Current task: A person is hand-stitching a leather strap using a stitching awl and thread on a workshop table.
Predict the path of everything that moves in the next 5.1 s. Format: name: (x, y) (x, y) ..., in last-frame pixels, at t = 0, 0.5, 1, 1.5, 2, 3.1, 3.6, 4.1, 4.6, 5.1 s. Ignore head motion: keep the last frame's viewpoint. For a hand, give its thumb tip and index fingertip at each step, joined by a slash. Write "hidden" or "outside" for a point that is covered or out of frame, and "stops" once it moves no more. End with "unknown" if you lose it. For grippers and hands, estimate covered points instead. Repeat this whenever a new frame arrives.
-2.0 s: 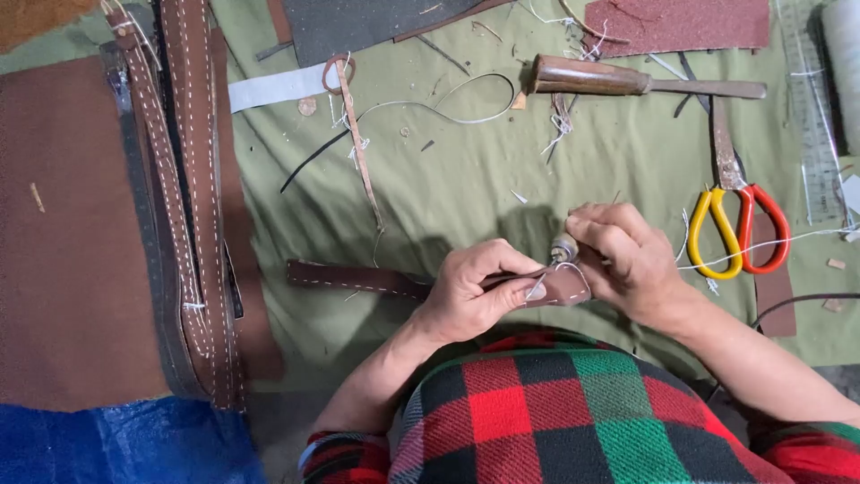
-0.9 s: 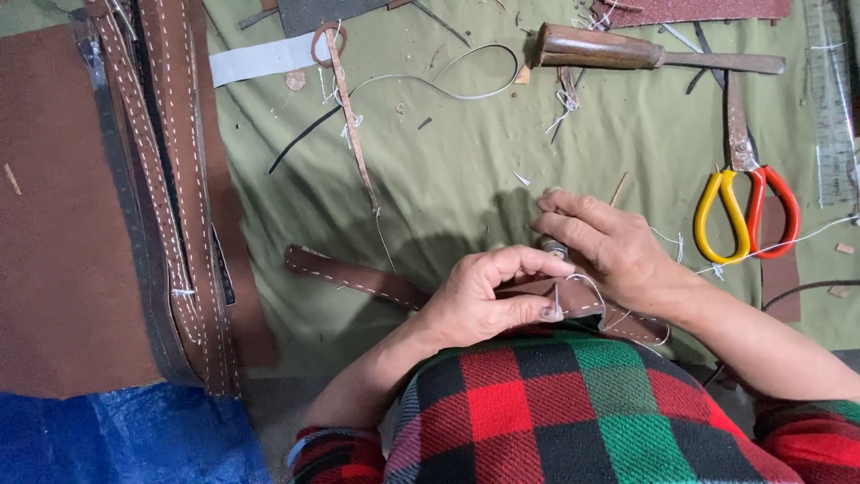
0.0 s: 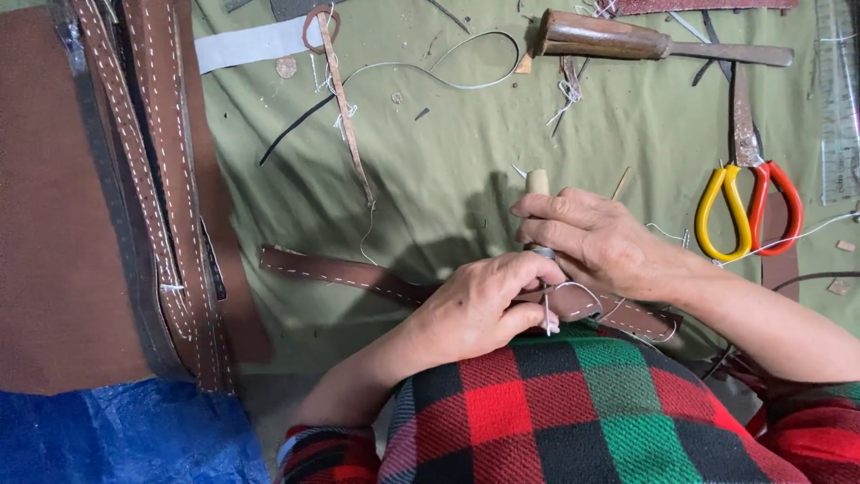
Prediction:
brown leather strap with white stitching: (504, 296) (514, 295) (519, 295) (511, 275) (518, 259) (511, 256) (512, 262) (508, 258) (510, 261) (502, 262)
wooden-handled stitching awl: (542, 245) (536, 244) (535, 229) (528, 226) (516, 209) (499, 212) (501, 213) (500, 212) (510, 226) (520, 240)
long white stitching thread: (766, 247) (755, 245) (754, 243) (775, 234) (773, 232) (739, 228) (775, 223) (730, 213) (768, 222) (763, 217)
left hand: (556, 318)/(565, 273) (565, 316)/(569, 274) (572, 317)/(578, 275) (556, 278)/(562, 245) (555, 256)/(564, 230) (561, 248)/(568, 222) (556, 254)/(565, 228) (551, 249)/(561, 230) (538, 249)/(555, 227) (548, 273)/(550, 253)
right hand: (536, 247)/(518, 235) (510, 238)/(509, 231) (507, 230)/(519, 221) (550, 218)/(534, 192) (590, 235)/(584, 233) (590, 272)/(579, 255) (618, 233)/(617, 224) (570, 283)/(542, 255) (601, 246)/(607, 244) (596, 247)/(598, 253)

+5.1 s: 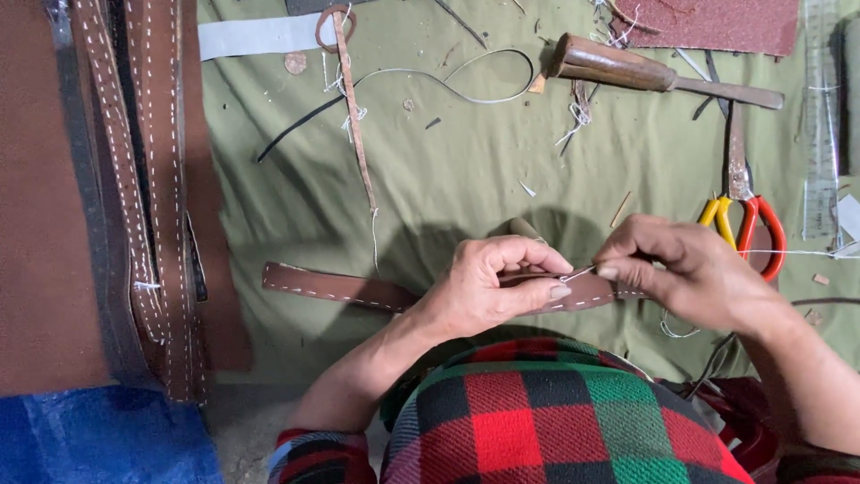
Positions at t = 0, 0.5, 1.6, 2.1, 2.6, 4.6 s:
brown leather strap with white stitching: (517, 280) (510, 301) (498, 337) (500, 334) (501, 328) (513, 297)
wooden-handled stitching awl: (538, 259) (548, 274) (573, 321) (591, 302) (649, 260) hidden
long white stitching thread: (773, 251) (760, 247) (692, 272) (707, 273) (603, 288) (634, 158)
left hand: (564, 294)/(567, 274) (555, 323)/(564, 304) (553, 372)/(567, 337) (551, 361)/(566, 324) (551, 360)/(562, 322) (556, 318)/(559, 278)
right hand: (607, 270)/(607, 275) (570, 291)/(512, 275) (552, 337)/(554, 328) (579, 324)/(571, 291) (623, 275)/(648, 241) (806, 276)/(751, 186)

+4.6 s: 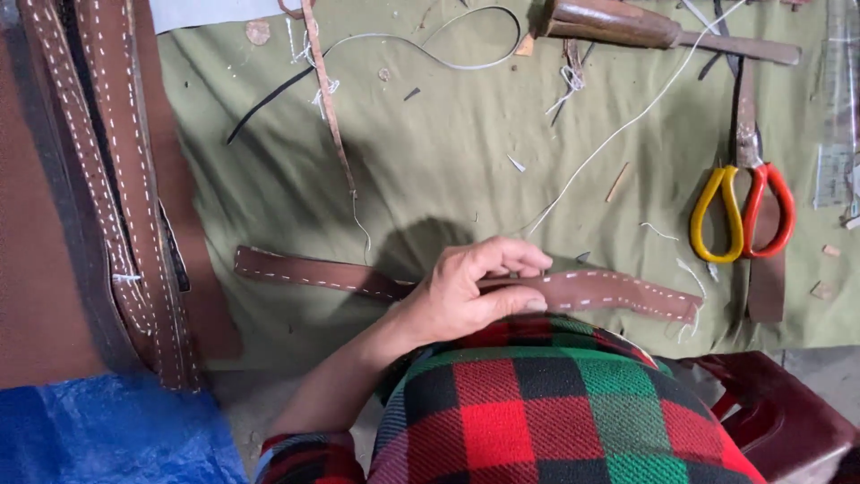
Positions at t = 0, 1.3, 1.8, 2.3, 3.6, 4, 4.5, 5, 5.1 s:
brown leather strap with white stitching: (494, 284) (512, 237) (513, 238) (516, 236) (522, 193) (522, 207) (516, 223) (518, 235) (517, 237)
long white stitching thread: (632, 124) (628, 122) (631, 121) (639, 115) (791, 5) (742, 21) (687, 42) (674, 45) (672, 46)
left hand: (540, 305)/(543, 263) (520, 235)/(522, 221) (520, 236)/(522, 224) (519, 233)/(523, 222) (523, 209)/(530, 223) (522, 225)/(540, 230) (516, 242)/(535, 243) (522, 269)/(533, 268) (521, 269)/(533, 270)
right hand: (814, 249)/(759, 151) (560, 289)/(548, 249) (561, 284)/(548, 243) (559, 290)/(547, 248) (532, 175)/(516, 229) (547, 184)/(508, 219) (540, 207)/(487, 205) (540, 210)/(496, 229) (543, 214)/(509, 241)

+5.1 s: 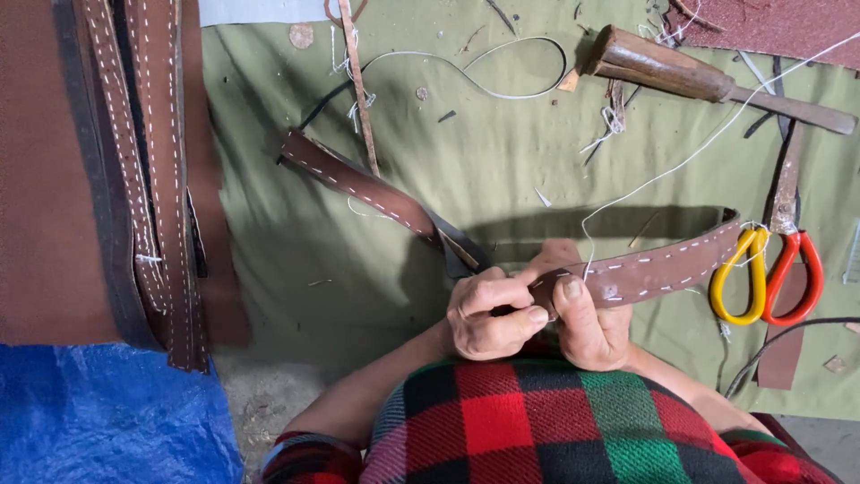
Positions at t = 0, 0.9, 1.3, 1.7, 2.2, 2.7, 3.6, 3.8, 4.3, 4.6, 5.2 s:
brown leather strap with white stitching: (537, 286) (548, 300) (554, 283) (561, 277) (563, 257) (514, 288) (493, 281) (491, 276) stops
long white stitching thread: (726, 124) (749, 151) (726, 119) (727, 99) (743, 123) (748, 210) (726, 203) (731, 211) (724, 247) (709, 243) (700, 216)
left hand: (537, 318)/(549, 321) (551, 317)/(562, 327) (558, 307)/(567, 316) (558, 303)/(568, 313) (566, 291)/(569, 273) (532, 297)/(532, 280) (523, 289)/(523, 272) (521, 283)/(521, 265) (522, 284)/(520, 263) (524, 280)/(518, 266) (522, 275)/(520, 260)
right hand: (566, 271)/(528, 290) (595, 285)/(556, 319) (593, 270)/(540, 291) (597, 270)/(536, 277) (604, 254)/(550, 281) (611, 341)/(618, 324) (584, 267)/(569, 253) (582, 281)/(583, 273) (560, 300)/(565, 300) (513, 273)/(530, 269) (523, 248)/(532, 236)

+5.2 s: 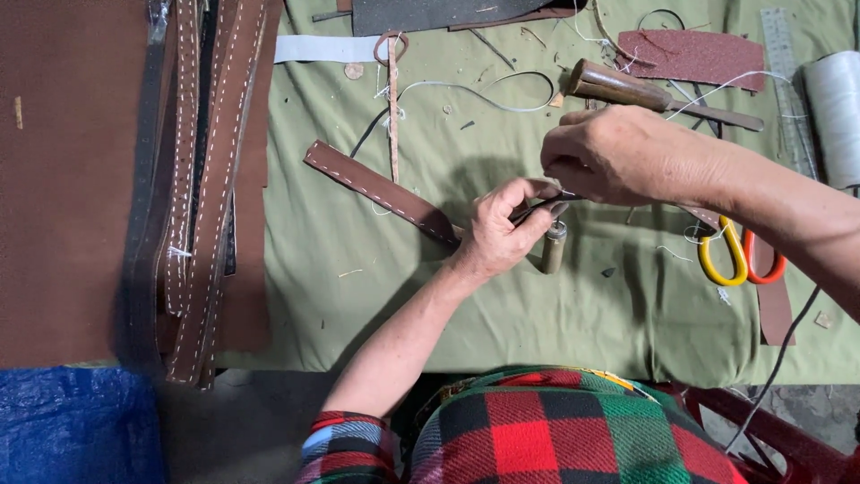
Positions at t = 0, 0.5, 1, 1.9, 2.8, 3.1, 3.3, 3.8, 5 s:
brown leather strap with white stitching: (524, 211) (522, 209) (530, 210) (535, 219) (516, 196) (521, 197) (523, 201) (524, 199) (530, 206)
wooden-handled stitching awl: (555, 237) (553, 234) (557, 237) (565, 245) (547, 232) (559, 243) (558, 246) (569, 248) (581, 257)
long white stitching thread: (685, 106) (681, 110) (689, 106) (693, 101) (662, 118) (665, 116) (669, 116) stops
left hand: (555, 205)/(552, 191) (555, 205)/(549, 190) (557, 208)/(548, 196) (563, 213)/(564, 209) (530, 186)/(529, 185) (538, 192)/(536, 189) (542, 196)/(539, 193) (543, 193)/(539, 192) (546, 198)/(546, 195)
right hand: (555, 173)/(561, 166) (591, 187)/(605, 185) (555, 194)/(558, 187) (585, 170)/(592, 171) (542, 238)/(536, 242) (566, 245)/(538, 253) (553, 256)/(544, 257) (564, 259)/(560, 262) (587, 243)/(561, 245)

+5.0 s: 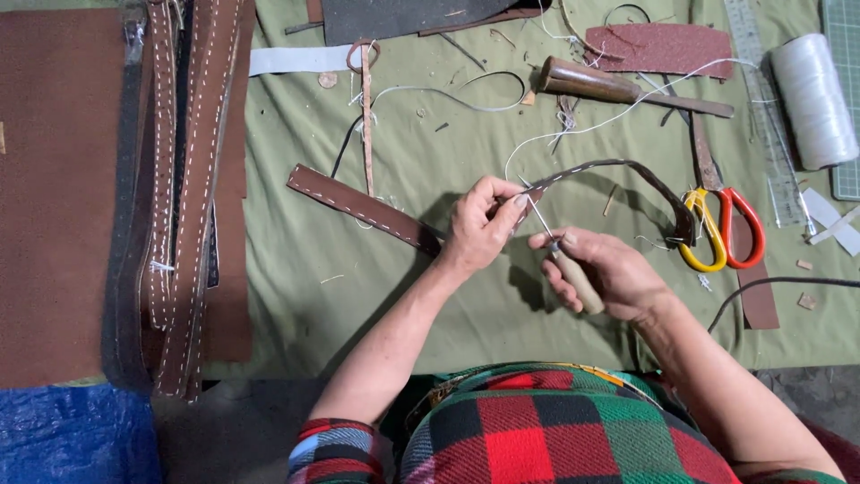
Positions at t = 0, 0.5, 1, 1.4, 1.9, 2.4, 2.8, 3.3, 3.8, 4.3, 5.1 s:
wooden-handled stitching awl: (559, 253) (559, 249) (569, 233) (558, 246) (562, 241) (559, 258) (567, 237) (558, 251) (560, 243) (565, 244) (566, 251)
right hand: (563, 238)/(539, 242) (566, 251)/(546, 239) (561, 252)/(562, 224) (568, 252)/(554, 237) (544, 256)/(568, 225) (563, 242)/(539, 260) (553, 252)/(571, 224) (566, 248)/(548, 256) (551, 252)/(556, 227) (561, 251)/(559, 235) (565, 259)/(557, 250)

